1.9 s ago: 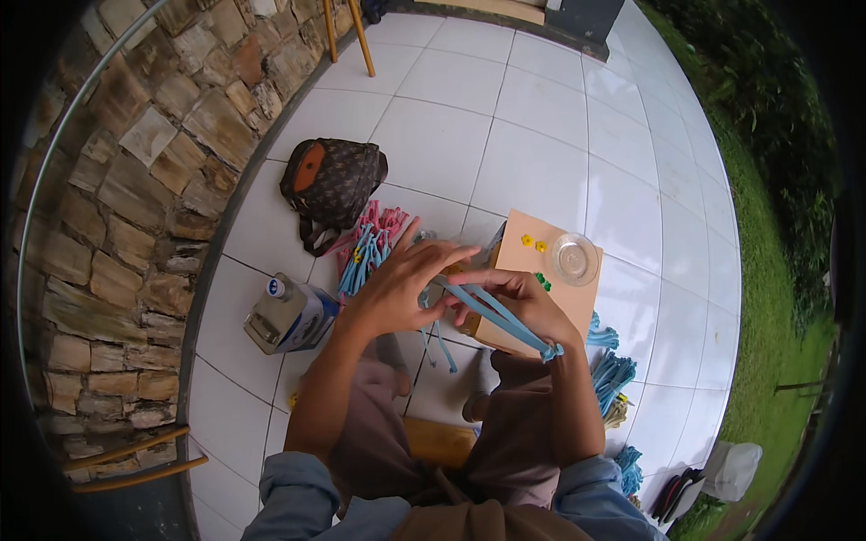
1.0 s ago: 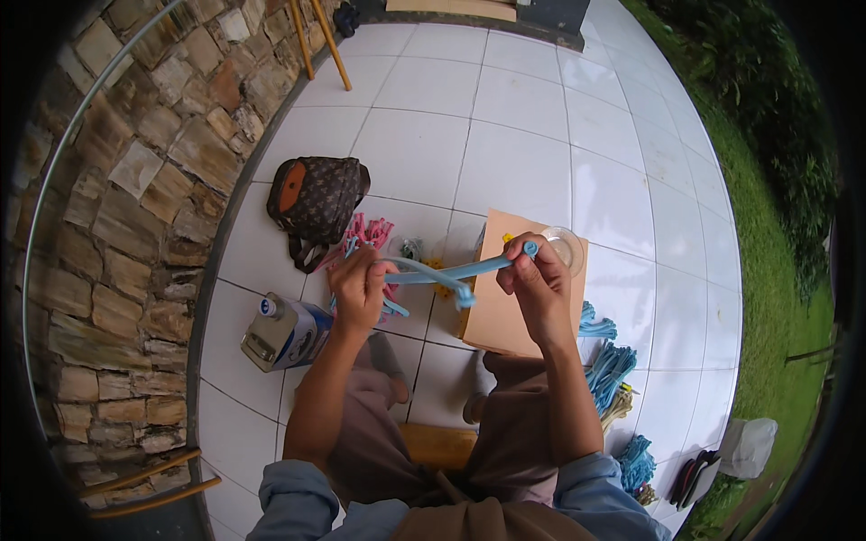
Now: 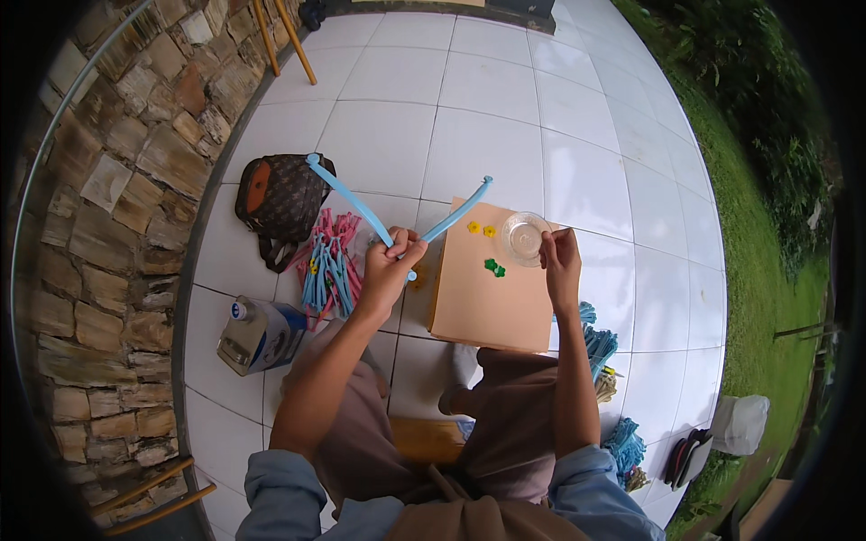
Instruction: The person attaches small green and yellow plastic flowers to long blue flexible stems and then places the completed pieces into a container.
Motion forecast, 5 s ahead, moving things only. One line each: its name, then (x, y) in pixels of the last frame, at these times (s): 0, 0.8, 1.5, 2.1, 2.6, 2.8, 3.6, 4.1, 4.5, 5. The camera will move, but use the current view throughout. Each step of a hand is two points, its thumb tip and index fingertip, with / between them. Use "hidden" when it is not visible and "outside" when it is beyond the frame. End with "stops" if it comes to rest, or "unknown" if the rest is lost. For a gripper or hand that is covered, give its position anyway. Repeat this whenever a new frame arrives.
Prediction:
light blue flexible stems: (403, 245) (409, 267) (417, 234) (409, 218) (415, 217) (411, 217) (428, 238) (434, 251) (428, 245) (428, 239)
yellow plastic flower: (474, 227) (474, 227) (474, 227) (474, 227) (465, 235) (466, 235) (475, 228) (446, 231) (458, 225) (443, 226)
left hand: (423, 243)/(394, 258) (425, 279)/(383, 277) (434, 235)/(405, 248) (425, 217)/(402, 231) (428, 215)/(407, 234) (424, 217)/(402, 234) (437, 236)/(419, 249) (437, 249)/(426, 256) (440, 242)/(421, 249) (438, 241)/(420, 253)
right hand: (546, 232)/(547, 243) (538, 237)/(543, 224) (523, 260)/(520, 251) (477, 237)/(479, 225) (472, 239)/(473, 230) (469, 241)/(470, 232) (484, 237)/(490, 231) (464, 240)/(466, 240) (474, 230)/(472, 236) (459, 230)/(463, 236)

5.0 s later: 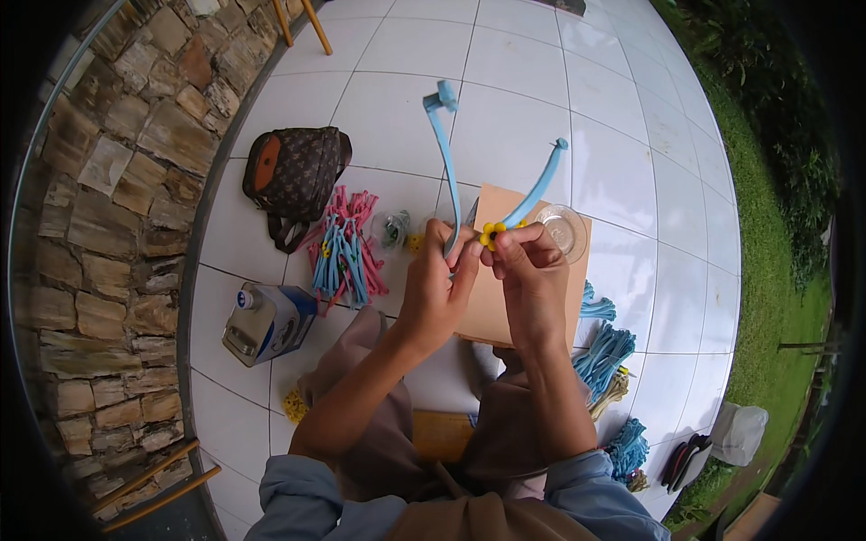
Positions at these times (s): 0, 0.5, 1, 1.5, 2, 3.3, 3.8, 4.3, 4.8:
light blue flexible stems: (467, 241) (469, 240) (463, 240) (429, 225) (371, 255) (563, 477) (472, 263) (459, 232) (458, 241)
yellow plastic flower: (492, 235) (490, 235) (488, 236) (466, 218) hidden outside hidden hidden hidden
green plastic flower: (528, 271) (528, 271) (528, 271) (528, 271) (528, 271) (528, 271) (528, 271) (522, 264) (503, 265)
left hand: (478, 244)/(456, 257) (475, 246)/(458, 256) (477, 246)/(447, 258) (449, 217)/(429, 231) (339, 181)/(338, 179) (570, 424)/(584, 414) (482, 238)/(484, 255) (462, 233)/(461, 243) (487, 257)/(461, 257)
right hand: (504, 234)/(507, 240) (497, 235)/(502, 238) (491, 235)/(538, 213) (518, 219)/(542, 190) (391, 311)/(381, 251) (673, 508)/(659, 492) (558, 339)/(555, 314) (518, 271)/(528, 260) (500, 274)/(512, 258)

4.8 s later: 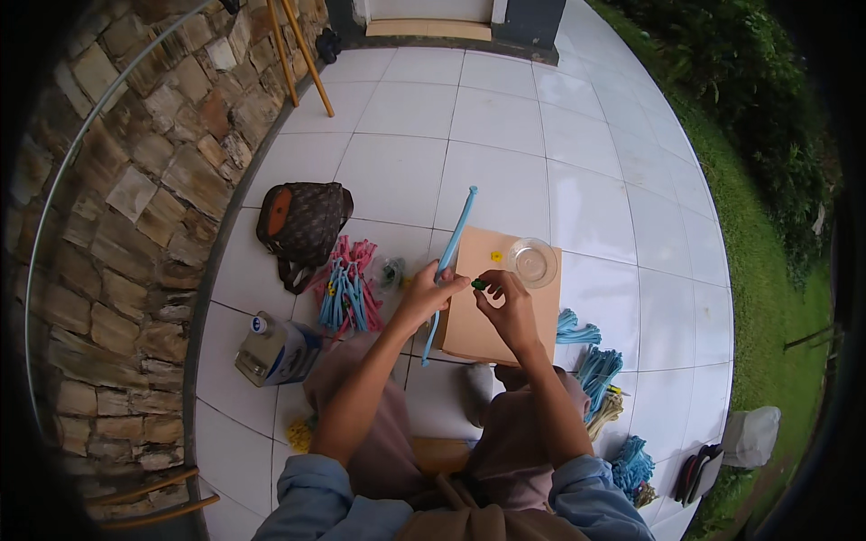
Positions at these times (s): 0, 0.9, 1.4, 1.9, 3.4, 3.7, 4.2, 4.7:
light blue flexible stems: (442, 268) (429, 261) (452, 257) (452, 256) (471, 265) (419, 275) (334, 289) (317, 295)
green plastic flower: (479, 284) (488, 261) (448, 268) (446, 265) (463, 277) (431, 262) (373, 282) (327, 298)
left hand: (466, 279)/(445, 281) (427, 265)/(438, 280) (439, 277)/(442, 296) (438, 277)/(438, 293) (454, 269)/(460, 291) (418, 288)/(408, 289) (337, 293)/(333, 262) (291, 273)/(285, 271)
right hand: (479, 293)/(487, 279) (489, 266)/(496, 263) (455, 268)/(454, 270) (453, 267)/(455, 268) (469, 269)/(467, 279) (432, 258)/(432, 268) (380, 294)/(380, 256) (318, 324)/(323, 330)

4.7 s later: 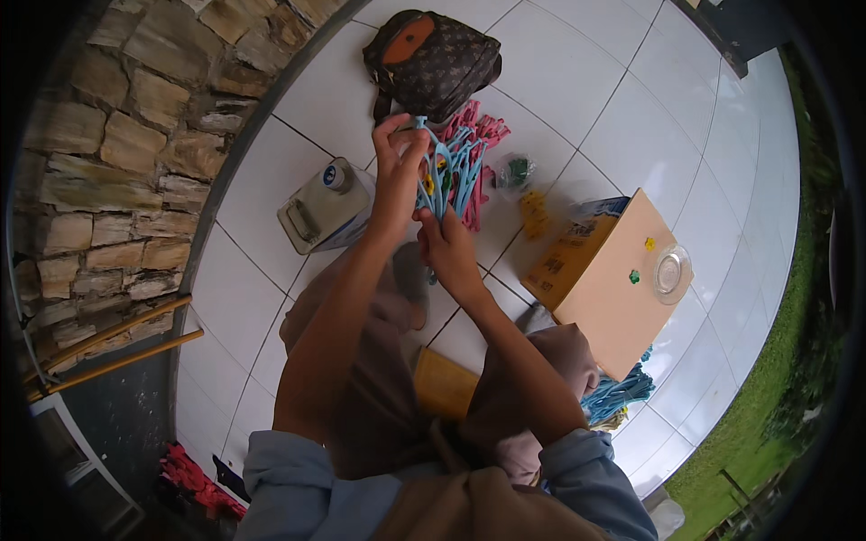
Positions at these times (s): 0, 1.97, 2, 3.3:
left hand: (420, 130)/(406, 120) (424, 212)/(409, 192) (423, 213)/(410, 193) (444, 120)/(432, 104)
right hand: (423, 210)/(422, 217) (452, 188)/(488, 162) (451, 189)/(486, 162) (471, 172)/(492, 153)

